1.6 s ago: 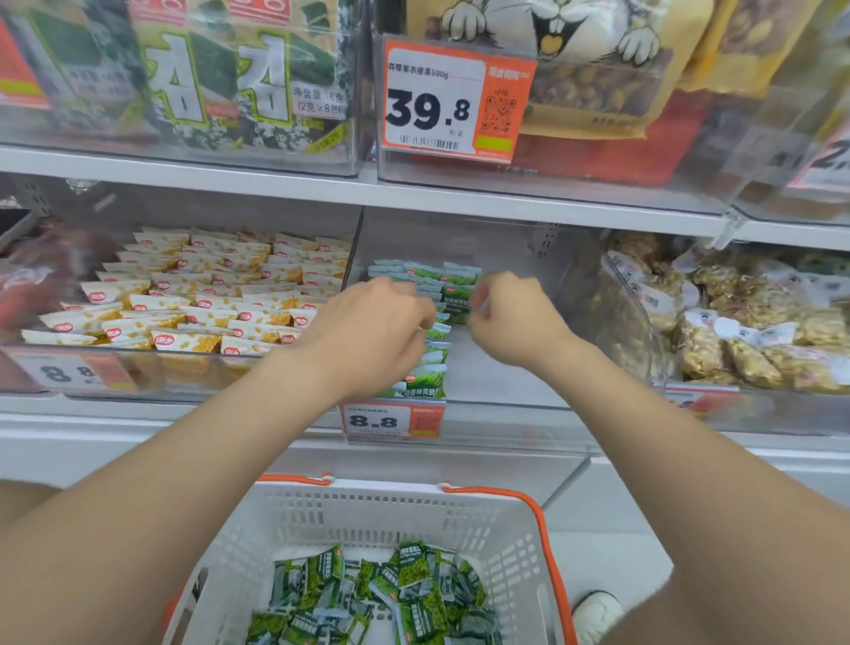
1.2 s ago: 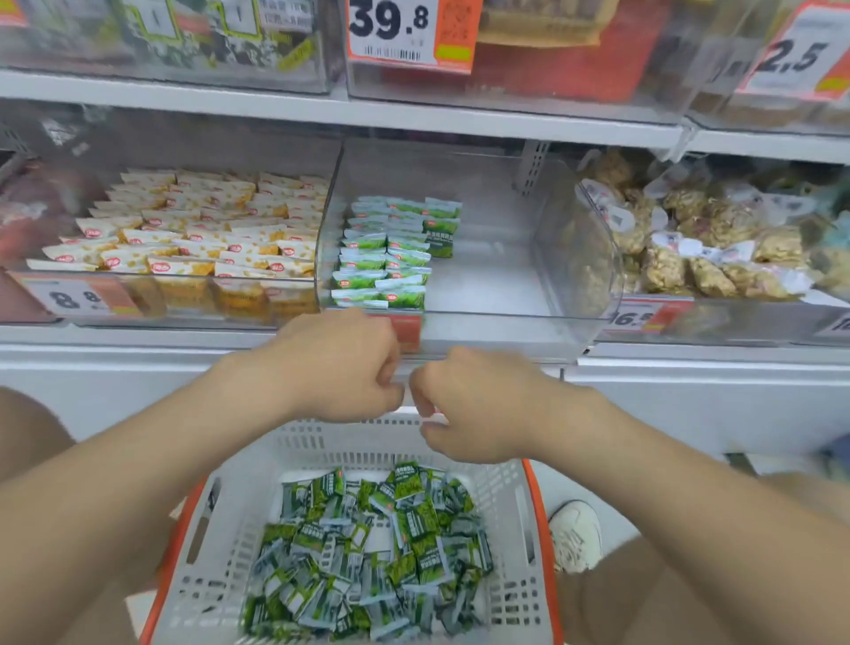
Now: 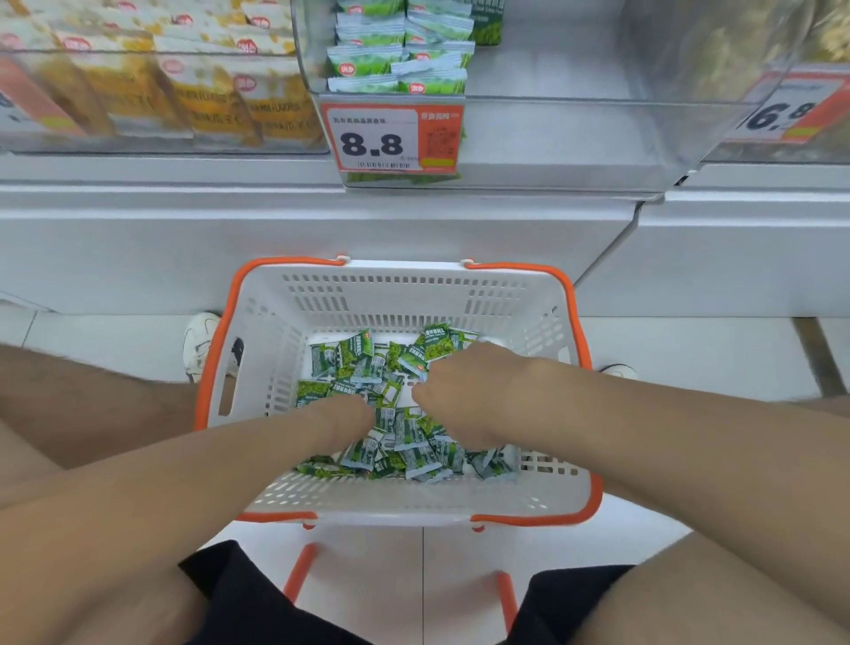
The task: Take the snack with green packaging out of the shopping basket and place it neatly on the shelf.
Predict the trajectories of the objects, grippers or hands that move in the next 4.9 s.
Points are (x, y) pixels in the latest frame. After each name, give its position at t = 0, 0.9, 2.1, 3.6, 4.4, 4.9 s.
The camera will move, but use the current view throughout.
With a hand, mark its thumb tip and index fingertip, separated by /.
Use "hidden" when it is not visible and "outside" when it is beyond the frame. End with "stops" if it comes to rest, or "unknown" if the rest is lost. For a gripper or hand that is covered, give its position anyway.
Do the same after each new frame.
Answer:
green snack packet: hidden (405, 170) (498, 30) (485, 16) stops
left hand: (341, 429)/(350, 430) (409, 92)/(432, 143) (452, 97)/(421, 62) (326, 449)/(338, 448) (378, 394)/(372, 406) (403, 245)/(391, 249)
right hand: (460, 395)/(451, 399) (402, 197)/(426, 148) (506, 25)/(531, 15) (436, 431)/(442, 428) (458, 381)/(457, 392) (419, 240)/(441, 224)

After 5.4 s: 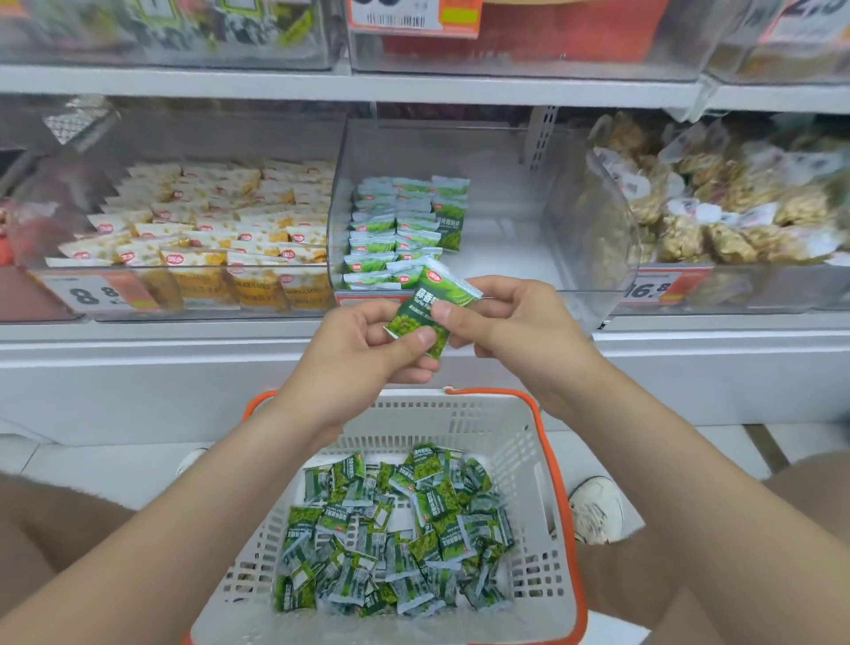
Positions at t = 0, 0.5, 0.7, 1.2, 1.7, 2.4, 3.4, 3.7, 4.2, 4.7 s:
green snack packet: (432, 307) (476, 245) (464, 248) (452, 228) stops
green snack packet: hidden hidden hidden hidden hidden hidden hidden hidden (422, 372) (479, 228)
left hand: (430, 337)/(431, 321) (416, 294)/(407, 278) (418, 289)/(412, 266) (415, 295)/(410, 275) (401, 303)/(405, 275) (397, 493)/(403, 492) (402, 553)/(397, 552) (402, 470)/(406, 453) (401, 336)/(413, 334) (384, 275)/(387, 282)
right hand: (440, 310)/(447, 301) (474, 243)/(501, 243) (461, 244)/(483, 227) (461, 225)/(473, 200) (473, 229)/(458, 232) (462, 493)/(465, 496) (462, 509)/(453, 516) (460, 454)/(460, 445) (424, 378)/(413, 360) (476, 230)/(509, 243)

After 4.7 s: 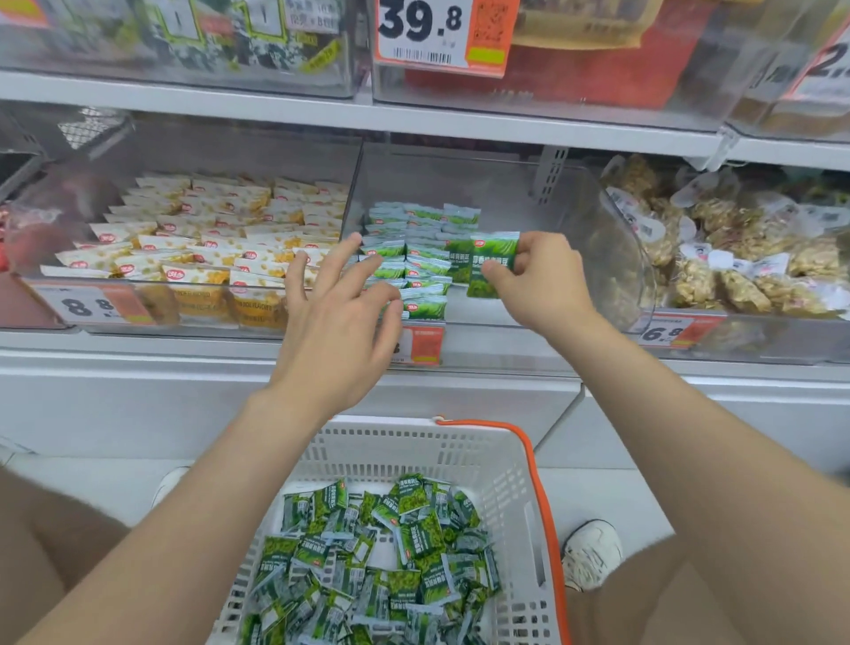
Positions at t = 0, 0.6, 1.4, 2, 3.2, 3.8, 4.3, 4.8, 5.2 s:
green snack packet: (490, 262) (463, 260) (467, 267) (467, 267) (467, 267) (467, 267) (467, 267) hidden hidden
green snack packet: hidden hidden hidden hidden (424, 538) (445, 441) (458, 349) (474, 278) (462, 273)
left hand: (392, 305)/(394, 312) (386, 302)/(395, 309) (390, 303)/(396, 303) (414, 471)/(401, 482) (405, 556)/(422, 525) (435, 434)/(434, 401) (404, 301)/(404, 311) (387, 302)/(394, 297) (387, 303)/(394, 298)
right hand: (488, 263)/(521, 279) (459, 265)/(475, 227) (495, 254)/(502, 248) (457, 477)/(456, 471) (478, 526)/(471, 527) (432, 434)/(436, 441) (444, 341)/(450, 337) (465, 279)/(491, 263) (453, 272)/(485, 245)

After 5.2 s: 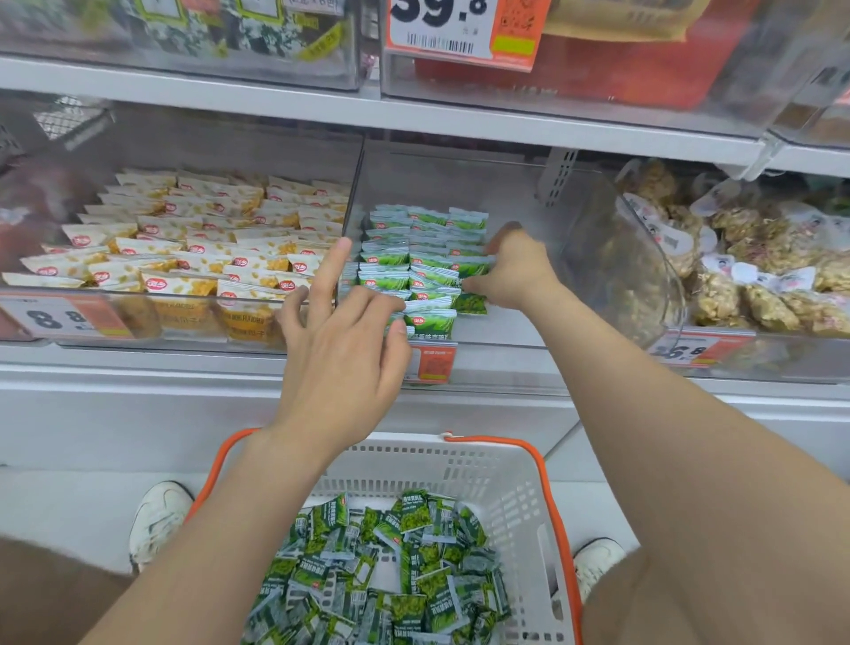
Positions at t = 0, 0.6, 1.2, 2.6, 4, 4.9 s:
green snack packet: hidden hidden hidden (443, 470) (469, 293) (472, 291)
left hand: (392, 320)/(399, 313) (397, 321)/(397, 325) (294, 576)/(289, 580) (436, 494)/(429, 461) (421, 352)/(418, 338) (348, 432)/(345, 427)
right hand: (460, 282)/(494, 252) (515, 280)/(491, 281) (398, 581)/(391, 590) (440, 472)/(455, 457) (470, 292)/(495, 264) (400, 474)/(405, 467)

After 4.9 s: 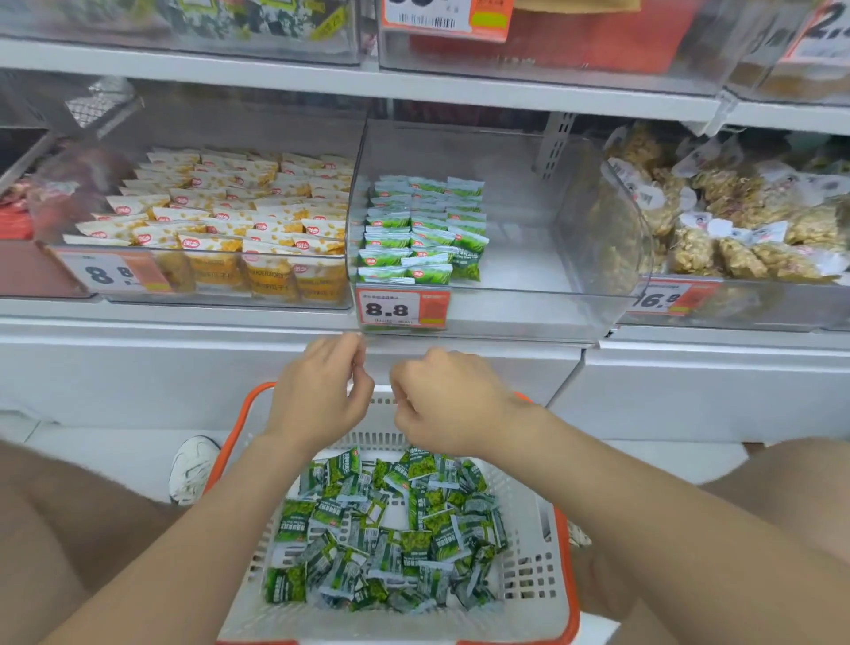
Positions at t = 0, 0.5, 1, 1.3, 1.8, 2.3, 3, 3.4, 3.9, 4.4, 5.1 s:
green snack packet: hidden hidden hidden hidden (407, 436) (443, 304) (483, 261) (464, 256) stops
left hand: (358, 370)/(355, 366) (319, 481)/(325, 478) (334, 487)/(349, 473) (334, 477)/(340, 480) (427, 405)/(409, 403) (414, 278)/(421, 284) (386, 251)/(393, 250) (385, 254)/(390, 259) (384, 249)/(395, 255) (385, 388)/(365, 397) (333, 590)/(369, 577)
right hand: (403, 397)/(407, 394) (395, 450)/(395, 455) (398, 449)/(395, 454) (397, 439)/(389, 440) (406, 438)/(434, 419) (425, 311)/(445, 290) (475, 263)/(505, 249) (458, 266)/(474, 228) (490, 258)/(488, 241) (410, 422)/(409, 418) (456, 517)/(449, 528)

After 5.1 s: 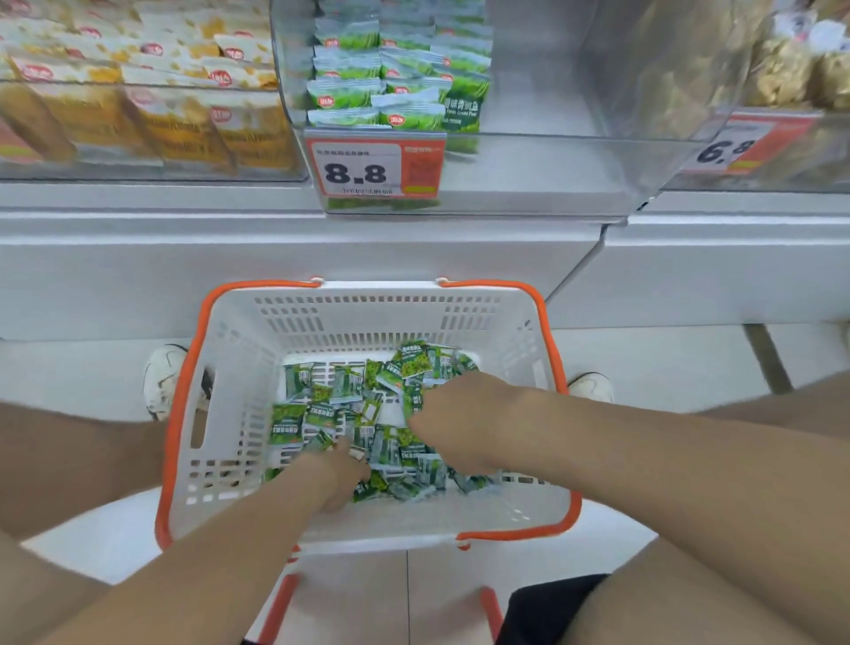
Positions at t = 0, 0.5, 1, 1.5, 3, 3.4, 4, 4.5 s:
green snack packet: hidden (380, 405) (396, 263) (438, 139) (469, 120) stops
left hand: (330, 486)/(366, 470) (366, 423)/(386, 406) (417, 304)/(421, 254) (429, 173)/(405, 117) (405, 250)/(405, 242) (381, 447)/(372, 457) (371, 495)/(384, 488) (422, 314)/(417, 333)
right hand: (454, 421)/(448, 433) (445, 401)/(448, 413) (424, 275)/(424, 230) (427, 152)/(448, 121) (462, 209)/(458, 210) (480, 420)/(470, 422) (461, 408)/(453, 414) (437, 359)/(455, 324)

